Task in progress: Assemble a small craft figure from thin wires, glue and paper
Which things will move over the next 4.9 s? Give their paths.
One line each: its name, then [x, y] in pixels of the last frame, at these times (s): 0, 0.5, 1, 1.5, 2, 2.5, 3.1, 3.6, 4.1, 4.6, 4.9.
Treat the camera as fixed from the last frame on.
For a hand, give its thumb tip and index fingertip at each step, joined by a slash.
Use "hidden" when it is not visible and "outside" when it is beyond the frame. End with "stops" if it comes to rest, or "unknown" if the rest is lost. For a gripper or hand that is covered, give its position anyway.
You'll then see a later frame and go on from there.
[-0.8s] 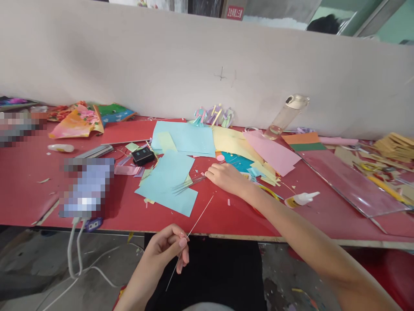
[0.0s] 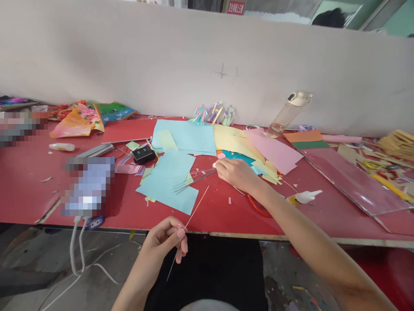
thin silver wire: [185, 229] [187, 228] [189, 222] [201, 211] [207, 210] [209, 209] [200, 204] [219, 231] [223, 237] [214, 220] [215, 219]
thin silver wire: hidden [220, 184] [220, 182] [223, 175] [218, 193] [214, 197] [200, 206] [212, 223] [213, 226] [219, 211] [229, 214]
pair of thin silver wires: hidden [223, 170] [220, 184] [221, 186] [219, 187] [218, 193] [218, 187] [218, 188] [221, 182] [221, 186] [221, 186]
left hand: [185, 226]/[182, 235] [187, 227]/[184, 236] [189, 220]/[186, 229] [201, 208]/[199, 216] [206, 209]/[205, 216] [206, 216]/[207, 218] [196, 208]/[196, 212] [214, 232]/[216, 237] [217, 239]/[222, 244] [212, 220]/[209, 228] [217, 217]/[212, 225]
right hand: [221, 167]/[217, 170] [221, 158]/[218, 160] [222, 174]/[222, 176] [216, 190]/[218, 193] [217, 190]/[217, 190] [215, 194]/[214, 192] [220, 190]/[217, 189] [209, 206]/[208, 208] [214, 201]/[216, 208] [222, 205]/[220, 216] [229, 209]/[226, 217]

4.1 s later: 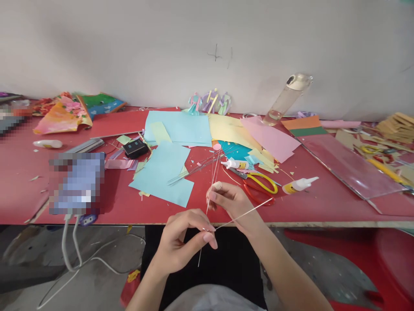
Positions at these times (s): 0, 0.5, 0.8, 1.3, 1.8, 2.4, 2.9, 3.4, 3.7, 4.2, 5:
thin silver wire: [215, 229] [207, 212] [209, 211] [214, 212] [209, 212] [211, 208] [212, 210] [212, 211] stops
thin silver wire: [206, 218] [213, 203] [223, 204] [231, 211] [234, 204] [218, 226] [214, 220] stops
left hand: [210, 231]/[215, 236] [205, 212]/[202, 220] [210, 208]/[206, 216] [215, 210]/[210, 219] [209, 210]/[206, 219] [212, 208]/[207, 215] [214, 210]/[210, 216] [213, 211]/[210, 215] [213, 214]/[210, 215] stops
right hand: [207, 193]/[210, 200] [216, 196]/[214, 207] [223, 200]/[221, 207] [227, 206]/[236, 213] [236, 195]/[229, 202] [214, 220]/[212, 230] [215, 213]/[213, 225] [217, 210]/[216, 222] [216, 210]/[215, 221] [216, 208]/[215, 216] [214, 208]/[213, 215]

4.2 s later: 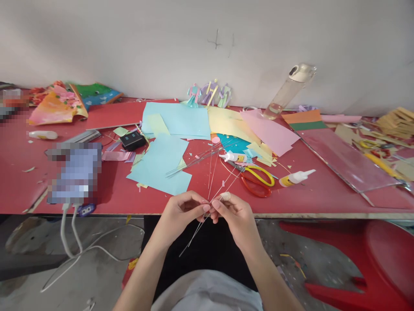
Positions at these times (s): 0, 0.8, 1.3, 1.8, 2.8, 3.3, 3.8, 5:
left hand: [210, 204]/[206, 207] [211, 206]/[207, 208] [212, 207]/[209, 211] [210, 212]/[207, 216] stops

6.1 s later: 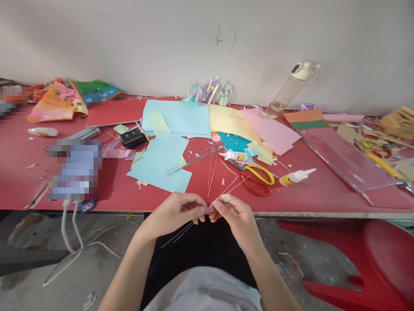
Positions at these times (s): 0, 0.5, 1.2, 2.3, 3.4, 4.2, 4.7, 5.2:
left hand: [208, 210]/[209, 215] [207, 207]/[209, 215] [208, 208]/[208, 215] [206, 208]/[205, 216] [205, 209]/[205, 214] [204, 210]/[206, 211] [203, 212]/[206, 212] [200, 214]/[206, 213]

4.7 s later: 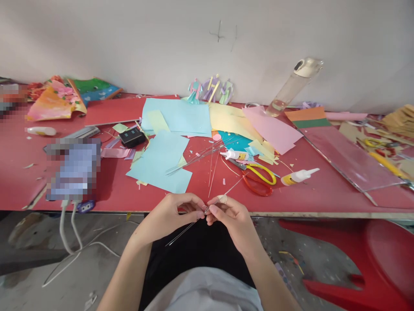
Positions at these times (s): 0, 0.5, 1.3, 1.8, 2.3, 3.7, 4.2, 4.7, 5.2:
left hand: [203, 213]/[207, 212] [201, 215]/[206, 214] [196, 220]/[201, 219] [186, 222]/[188, 217] [176, 217]/[178, 218] [177, 216]/[178, 218] [174, 213]/[176, 213] [200, 208]/[205, 205] [204, 206]/[210, 208]
right hand: [210, 205]/[209, 206] [210, 206]/[208, 209] [214, 202]/[214, 206] [215, 204]/[213, 205] [220, 201]/[218, 201] [218, 202]/[217, 204] [219, 201]/[217, 203] [214, 205]/[212, 204] [211, 207]/[209, 208]

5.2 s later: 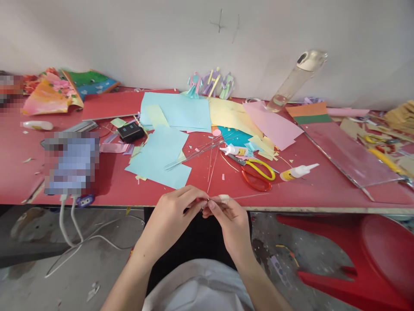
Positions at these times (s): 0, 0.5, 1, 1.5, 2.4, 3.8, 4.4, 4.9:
thin silver wire: [208, 200] [206, 201] [206, 202] [206, 202] [208, 204] [212, 211] [210, 216] [208, 215]
thin silver wire: [210, 200] [209, 201] [209, 201] [209, 201] [212, 204] [216, 213] [213, 219] [211, 217]
left hand: [203, 201]/[209, 202] [200, 200]/[204, 203] [202, 204]/[206, 206] [203, 203]/[205, 205] [208, 206]/[206, 207] [209, 212]/[212, 213] [205, 217]/[207, 217] [205, 216]/[206, 217]
right hand: [210, 201]/[208, 203] [208, 202]/[205, 204] [209, 200]/[206, 204] [209, 200]/[207, 204] [218, 200]/[215, 203] [219, 205]/[216, 204] [210, 219]/[213, 217] [209, 221]/[213, 218]

